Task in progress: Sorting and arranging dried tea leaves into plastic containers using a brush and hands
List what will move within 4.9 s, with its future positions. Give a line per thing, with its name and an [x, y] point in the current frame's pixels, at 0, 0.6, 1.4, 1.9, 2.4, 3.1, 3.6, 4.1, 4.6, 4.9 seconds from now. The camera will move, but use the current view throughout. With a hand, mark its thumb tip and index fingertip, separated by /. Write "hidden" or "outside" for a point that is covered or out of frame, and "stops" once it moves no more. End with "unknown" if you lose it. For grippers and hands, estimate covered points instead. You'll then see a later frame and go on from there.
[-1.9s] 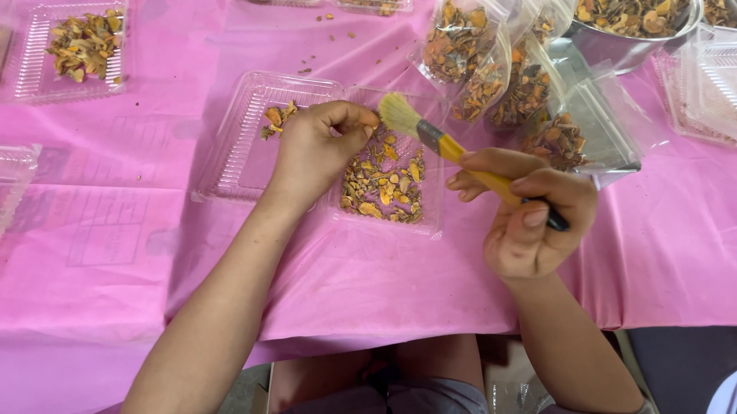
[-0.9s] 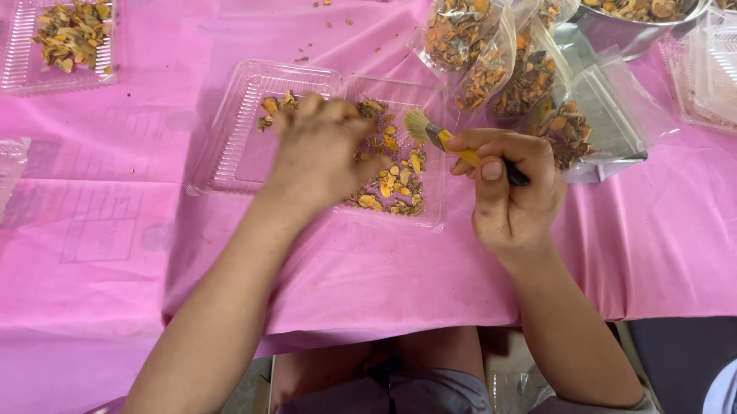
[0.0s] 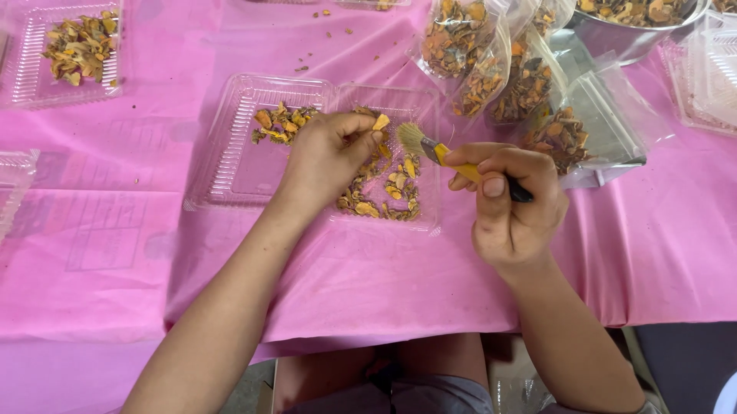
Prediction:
yellow paintbrush with black tip: [461, 164] [453, 161] [437, 189] [457, 159] [449, 156] [447, 157] [454, 161] [465, 162] [467, 166] [470, 174]
rounded yellow dried slice: [380, 123] [365, 107] [366, 105] [360, 94] hidden hidden hidden hidden hidden hidden
thin pale dried sliver: hidden hidden hidden hidden hidden [374, 133] [373, 140] [373, 133] [366, 133] [363, 120]
left hand: [379, 132]/[351, 155] [362, 119]/[369, 107] [361, 114]/[372, 108] [353, 105]/[362, 91] [381, 192]/[359, 177] [374, 139]/[377, 140] [374, 126]/[380, 123] [368, 130]/[370, 122] [362, 124]/[366, 126] [361, 115]/[365, 108]
right hand: [494, 177]/[490, 171] [514, 168]/[500, 161] [488, 189]/[472, 180] [524, 177]/[510, 168] [479, 168]/[472, 160] [477, 172]/[471, 165] [504, 190]/[486, 173] [516, 190]/[502, 174] [525, 187]/[511, 170] [527, 183]/[512, 170]

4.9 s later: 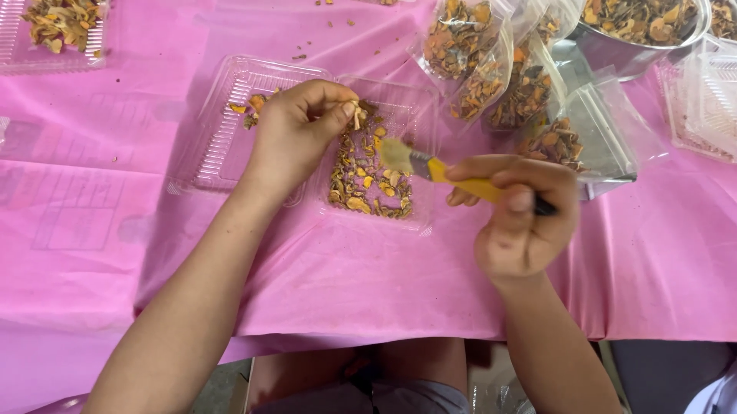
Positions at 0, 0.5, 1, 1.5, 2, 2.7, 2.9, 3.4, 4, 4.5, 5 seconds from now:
yellow paintbrush with black tip: [461, 178] [453, 171] [429, 135] [439, 154] [444, 158] [441, 159] [447, 151] [441, 162] [431, 154] [436, 155] [424, 174]
small orange dried slice: hidden hidden hidden hidden [357, 135] [365, 127] [368, 125] [356, 111] hidden hidden hidden
left hand: [355, 109]/[359, 103] [294, 83]/[296, 70] [357, 193]/[353, 148] [363, 175]/[359, 168] [346, 145]/[347, 141] [354, 131]/[371, 117] [365, 126]/[370, 116] [353, 113]/[355, 105] [284, 113]/[299, 117] [367, 168]/[364, 172] [348, 130]/[364, 129]
right hand: [517, 192]/[503, 178] [495, 179]/[491, 172] [451, 142]/[444, 129] [476, 158]/[472, 145] [487, 170]/[485, 158] [481, 175]/[479, 163] [491, 182]/[488, 166] [476, 208]/[475, 192] [461, 184]/[460, 170] [467, 183]/[464, 171] [470, 217]/[459, 199]

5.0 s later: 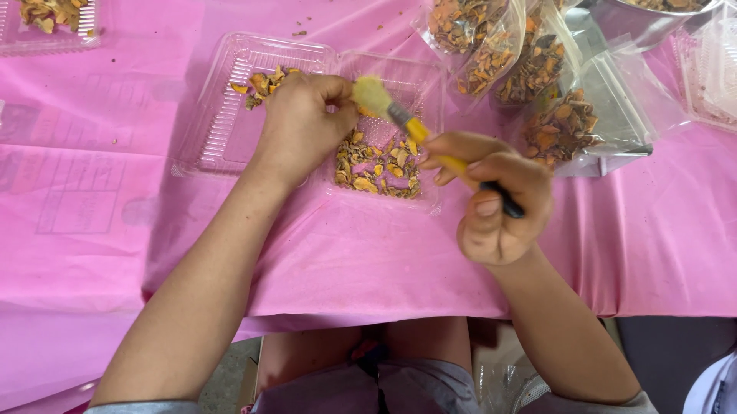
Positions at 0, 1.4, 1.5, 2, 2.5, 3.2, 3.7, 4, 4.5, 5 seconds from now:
yellow paintbrush with black tip: [434, 145] [436, 132] [422, 150] [440, 155] [449, 141] [465, 145] [467, 146] [463, 143] [464, 139] [468, 138]
narrow orange dried slice: [364, 110] [366, 97] [359, 96] [332, 75] hidden hidden hidden hidden hidden hidden
long yellow dried slice: hidden hidden hidden hidden hidden hidden [385, 163] [392, 161] [380, 127] [371, 105]
left hand: [352, 106]/[369, 104] [355, 95]/[362, 90] [353, 95]/[363, 95] [312, 74]/[328, 68] [390, 162]/[382, 135] [392, 176]/[393, 164] [366, 135]/[375, 132] [391, 164]/[378, 153] [362, 121]/[377, 119] [355, 98]/[368, 70]
right hand: [483, 188]/[471, 171] [486, 200]/[478, 174] [467, 200]/[458, 177] [466, 182]/[454, 170] [472, 134]/[463, 128] [509, 140]/[498, 139] [506, 143]/[493, 137] [500, 144]/[490, 140] [514, 161]/[508, 146] [518, 178]/[507, 155]

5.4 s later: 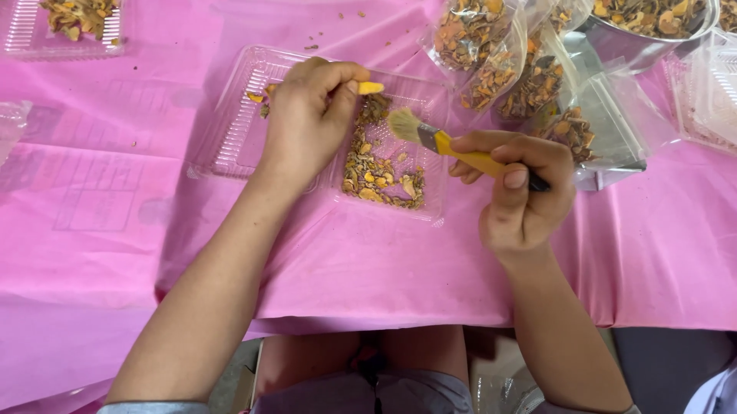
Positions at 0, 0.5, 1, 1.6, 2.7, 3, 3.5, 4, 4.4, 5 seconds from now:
yellow paintbrush with black tip: [465, 151] [489, 138] [444, 150] [420, 119] [469, 129] [476, 129] [449, 151] [460, 162] [484, 151] [489, 126]
long yellow dried slice: [368, 87] [388, 107] [372, 98] hidden hidden hidden hidden hidden hidden hidden
curved orange-brown dried piece: hidden hidden hidden hidden [380, 157] [384, 132] [372, 115] [366, 85] [370, 79] [374, 96]
left hand: [352, 87]/[369, 77] [375, 101]/[375, 120] [369, 95]/[377, 98] [345, 115]/[330, 111] [378, 171]/[368, 159] [381, 144]/[376, 139] [372, 130]/[365, 133] [364, 99]/[366, 89] [370, 98]/[366, 88] [370, 108]/[376, 97]
right hand: [515, 171]/[505, 158] [554, 188]/[544, 164] [510, 210]/[487, 183] [453, 121]/[437, 113] [533, 118]/[511, 116] [547, 121]/[525, 119] [518, 163]/[500, 150] [508, 171]/[493, 158] [557, 160]/[536, 152] [559, 156]/[545, 141]

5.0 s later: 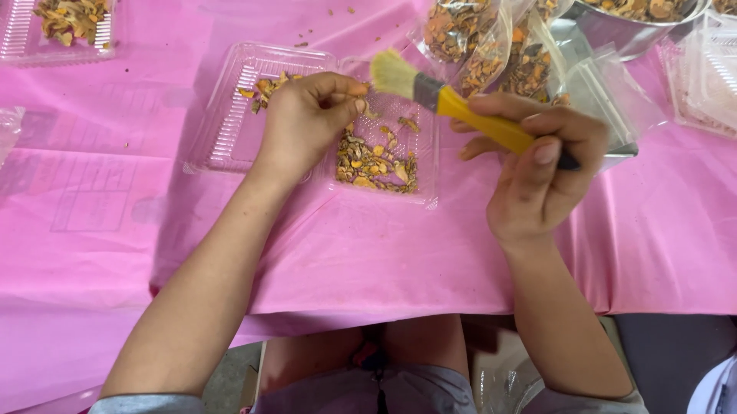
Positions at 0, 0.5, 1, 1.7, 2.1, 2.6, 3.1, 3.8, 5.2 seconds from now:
yellow paintbrush with black tip: [472, 113] [467, 123] [466, 122] [457, 118] [447, 126] [441, 134] [433, 145] [453, 135] [435, 139]
curved orange-brown dried piece: [363, 90] [361, 96] [359, 94] [330, 72] hidden hidden hidden hidden hidden
left hand: [360, 102]/[365, 91] [349, 108]/[366, 82] [353, 106]/[365, 95] [327, 69]/[329, 65] [337, 118]/[336, 96] [375, 161]/[379, 150] [360, 113]/[344, 134] [364, 112]/[363, 111] [358, 116]/[369, 103]
right hand: [541, 139]/[528, 126] [544, 151]/[532, 137] [527, 160]/[534, 142] [476, 132]/[479, 117] [466, 131]/[462, 120] [470, 131]/[472, 123] [480, 151]/[483, 141] [505, 168]/[510, 154] [471, 163]/[477, 150]

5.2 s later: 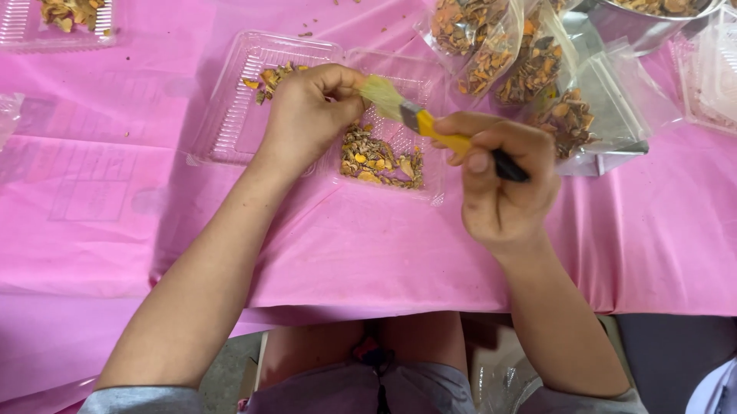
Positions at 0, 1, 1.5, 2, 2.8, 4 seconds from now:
yellow paintbrush with black tip: [442, 131] [423, 138] [451, 132] [450, 134] [438, 133] [451, 142]
small tan dried fragment: hidden hidden hidden [387, 130] [359, 85] hidden
left hand: [362, 107]/[374, 94] [357, 100]/[360, 53] [366, 126]/[374, 107] [386, 132]/[381, 134] [361, 95]/[369, 85] [373, 147]/[371, 139]
right hand: [479, 156]/[485, 143] [467, 173]/[464, 162] [473, 143]/[476, 132] [473, 148]/[475, 135] [482, 165]/[477, 153] [478, 149]/[482, 143]

